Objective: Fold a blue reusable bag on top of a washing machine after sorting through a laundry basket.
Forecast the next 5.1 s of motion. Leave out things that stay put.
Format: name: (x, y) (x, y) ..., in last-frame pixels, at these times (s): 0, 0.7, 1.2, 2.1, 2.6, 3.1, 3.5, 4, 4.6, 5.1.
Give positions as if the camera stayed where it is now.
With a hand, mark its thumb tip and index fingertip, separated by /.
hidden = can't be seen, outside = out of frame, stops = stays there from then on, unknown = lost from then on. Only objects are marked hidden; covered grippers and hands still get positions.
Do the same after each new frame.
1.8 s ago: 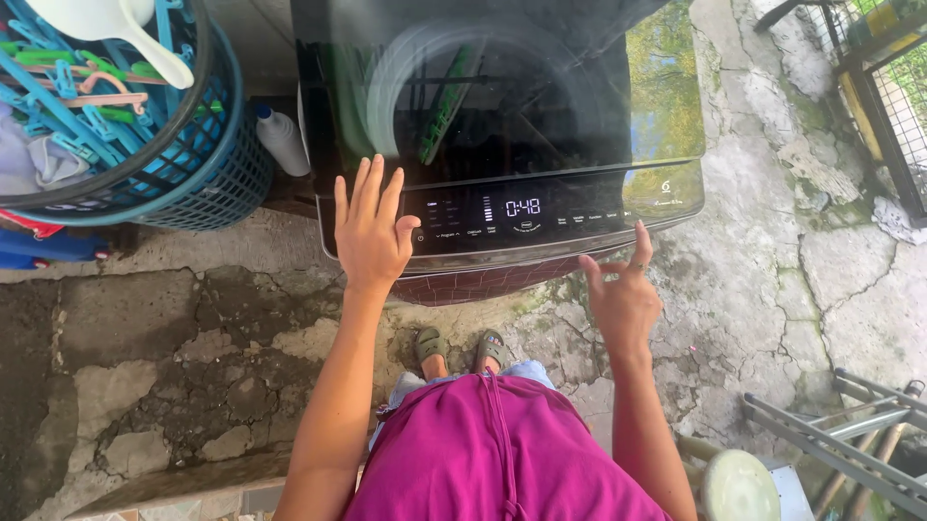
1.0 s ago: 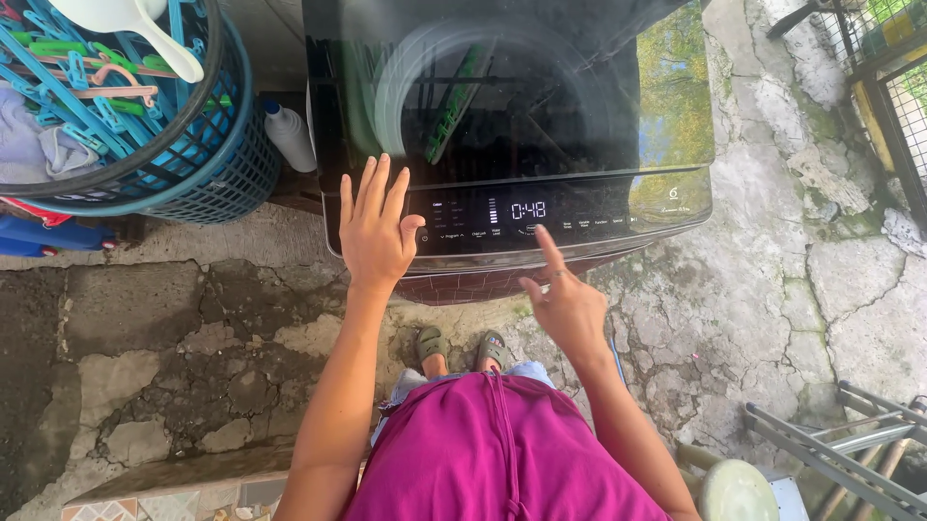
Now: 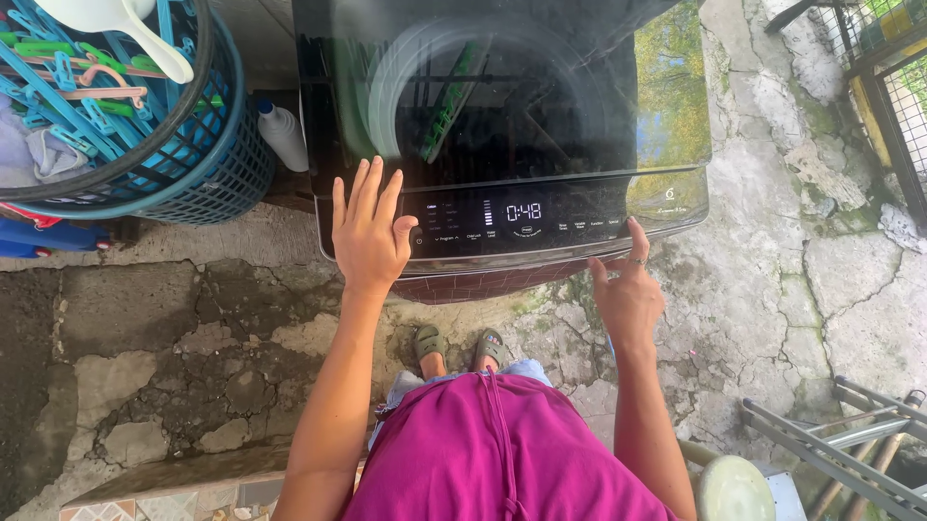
right hand: (593, 262)/(642, 223) (641, 226)/(673, 207) (627, 181)/(623, 145) (606, 194)/(601, 164) (606, 190)/(604, 166) (605, 189)/(606, 166) (606, 191)/(606, 168) (610, 192)/(608, 169) stops

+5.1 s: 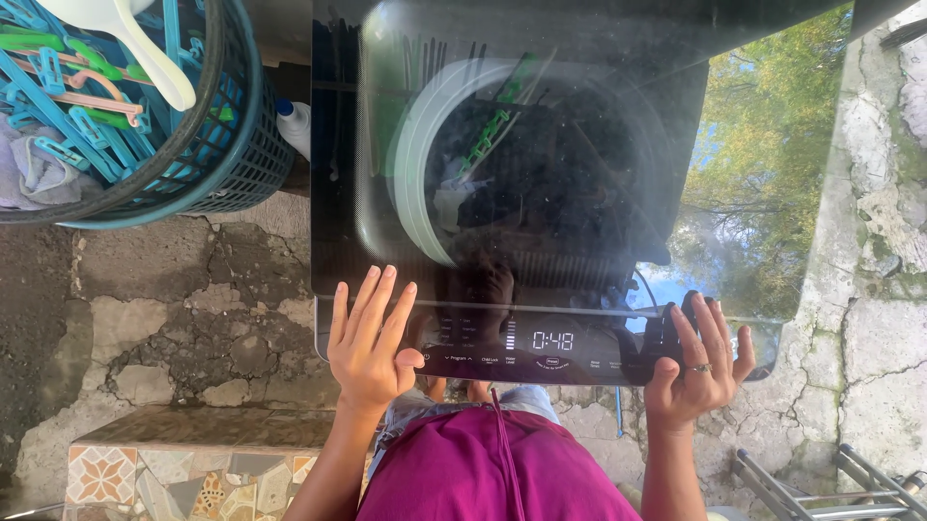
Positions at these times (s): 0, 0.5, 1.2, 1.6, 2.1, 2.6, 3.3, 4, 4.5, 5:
blue folding clip hanger: (75, 130) (75, 130) (75, 130) (75, 130) (75, 130) (75, 130) (75, 130) (75, 130) (75, 130) (5, 81)
left hand: (417, 353)/(410, 282) (415, 340)/(408, 275) (398, 300)/(401, 252) (376, 270)/(384, 232) (376, 267)/(382, 232) (388, 264)/(383, 235) (415, 315)/(386, 276) (194, 109)/(183, 112) (193, 72)/(168, 79) (137, 117)/(106, 99)
right hand: (673, 357)/(673, 308) (672, 344)/(673, 298) (642, 299)/(665, 274) (634, 284)/(672, 263) (626, 278)/(654, 258) (619, 288)/(636, 269) (672, 305)/(660, 279) (445, 255)/(452, 248) (230, 245)/(237, 224) (122, 156)/(134, 133)

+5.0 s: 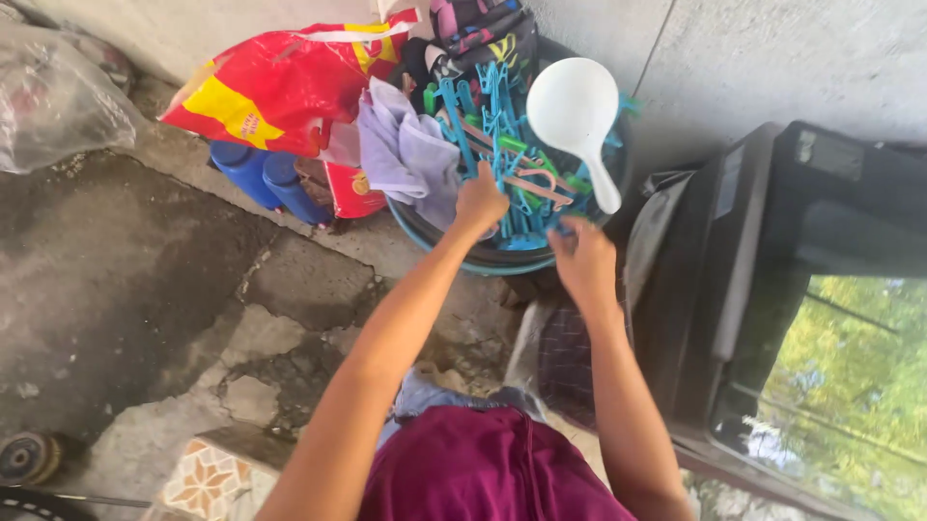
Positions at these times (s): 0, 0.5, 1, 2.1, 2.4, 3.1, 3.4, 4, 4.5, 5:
white plastic water dipper: (577, 116) (569, 104) (532, 60) (421, 107) (473, 120) (488, 124) stops
pink folding hanger with green clips: (521, 171) (521, 171) (521, 171) (589, 117) (624, 103) (625, 27) (608, 25) (588, 31) (589, 30) (528, 32)
blue folding clip hanger: (500, 152) (469, 112) (469, 112) (562, 131) (600, 145) (585, 147) (592, 144) (597, 165) (519, 147) (492, 132)
left hand: (500, 191)/(481, 168) (472, 199)/(473, 183) (500, 140)/(499, 135) (443, 169)/(426, 161) (505, 151)/(462, 123) (630, 38)/(606, 38) outside (592, 13)/outside outside (502, 1)/outside
right hand: (549, 234)/(563, 221) (586, 170)/(613, 154) (504, 178)/(540, 152) (606, 153)/(623, 145) (632, 165)/(638, 163) (550, 188)/(614, 145) (595, 186)/(622, 167) (566, 185)/(623, 178) (509, 185)/(546, 166) (501, 176)/(528, 136)

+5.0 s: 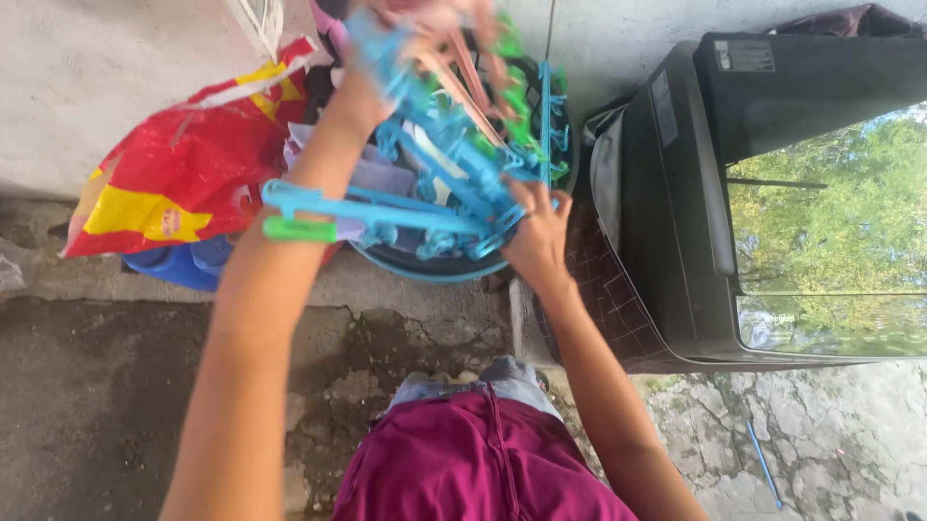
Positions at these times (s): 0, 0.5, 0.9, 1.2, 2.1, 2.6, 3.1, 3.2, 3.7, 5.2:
pink folding hanger with green clips: (471, 80) (323, 75) (208, 102) (427, 213) (666, 159) (696, 152) (462, 210) (429, 223) (473, 223) hidden
blue folding clip hanger: (463, 181) (488, 169) (539, 130) (513, 127) (515, 145) stops
left hand: (428, 55)/(413, 5) (306, 73)/(200, 19) (193, 109)/(41, 97) (449, 286)/(441, 260) (619, 229)/(611, 194) (666, 193)/(643, 173) (469, 199)/(467, 202) (431, 219)/(433, 214) (468, 282)/(453, 283) unknown
right hand: (492, 221)/(508, 178) (509, 207)/(544, 164) (529, 172)/(572, 125) (523, 161)/(517, 152) (656, 180)/(673, 150) (743, 160)/(781, 142) (549, 200)/(547, 156) (525, 234)/(520, 213) (498, 286)/(454, 271) (431, 220)/(405, 215)

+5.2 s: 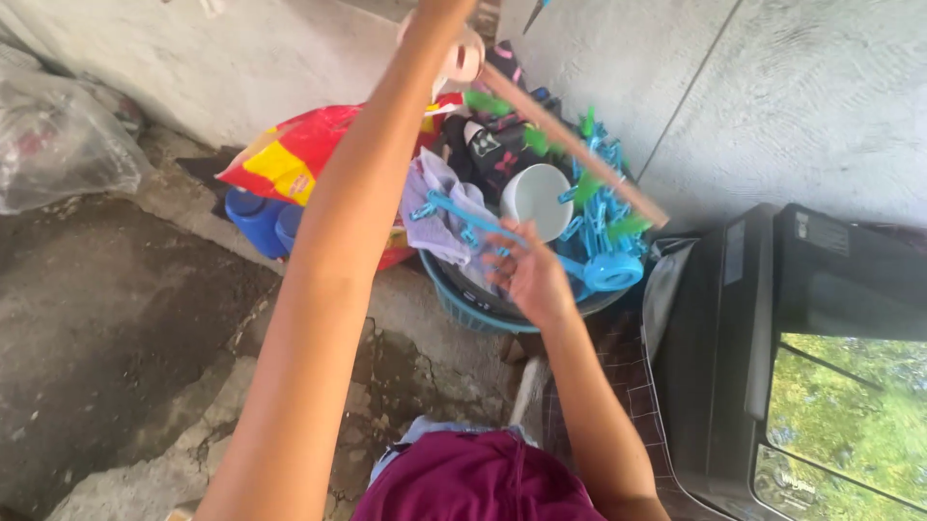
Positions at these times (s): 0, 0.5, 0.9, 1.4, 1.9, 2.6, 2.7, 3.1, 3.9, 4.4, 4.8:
pink folding hanger with green clips: hidden hidden hidden (532, 81) (532, 81) (532, 81) (532, 81) (532, 81) (532, 81) (532, 81) (481, 112)
blue folding clip hanger: (601, 224) (601, 224) (613, 243) (668, 215) (721, 322) outside outside outside (813, 361) (854, 327) (764, 249)
right hand: (536, 237)/(514, 226) (560, 267)/(560, 260) (586, 269)/(648, 253) (642, 259)/(688, 235) (720, 366)/(770, 358) outside outside outside (889, 371)/(862, 331) (925, 333)/(880, 297) (846, 251)/(768, 220)

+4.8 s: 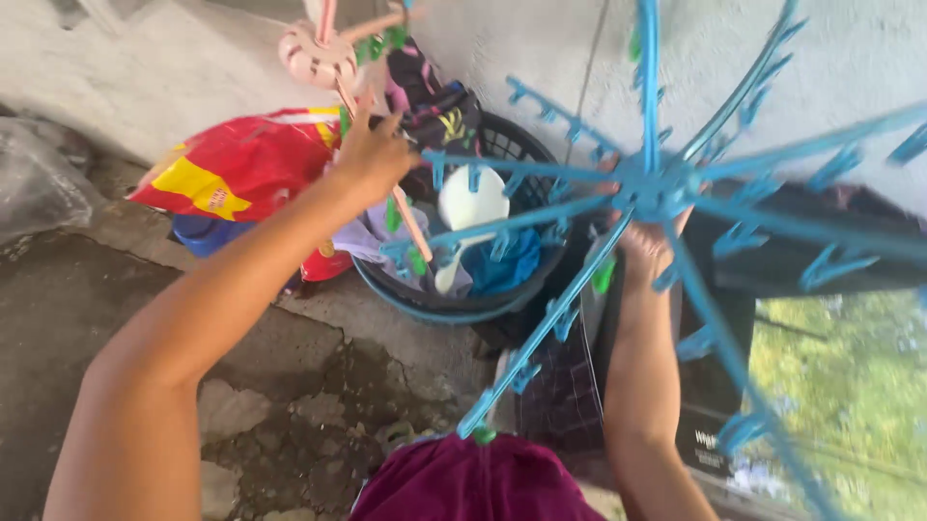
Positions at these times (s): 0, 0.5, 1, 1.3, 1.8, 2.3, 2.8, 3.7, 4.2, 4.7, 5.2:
pink folding hanger with green clips: (345, 87) (293, 70) (325, 80) (350, 85) (343, 86) (297, 79) (301, 69) (296, 76) (319, 69) (333, 74) (298, 83)
blue folding clip hanger: (655, 185) (668, 146) (710, 185) (730, 196) (720, 210) (726, 222) (710, 231) (695, 234) (682, 224) (666, 221) (650, 219)
left hand: (388, 173)/(411, 168) (342, 150)/(345, 150) (384, 164)/(397, 168) (401, 165)/(408, 170) (403, 228)/(435, 227) (437, 246)/(446, 209) (432, 215)/(440, 187) (413, 196)/(396, 179) (405, 196)/(396, 184) (375, 198)/(381, 181) (370, 212)/(357, 190)
right hand: (709, 174)/(634, 154) (695, 129)/(645, 134) (741, 165)/(664, 155) (784, 194)/(702, 169) (754, 201)/(683, 190) (755, 215)/(688, 187) (741, 230)/(676, 194) (729, 239)/(681, 198) (707, 230)/(664, 193) (696, 227)/(646, 192) (686, 224)/(632, 182)

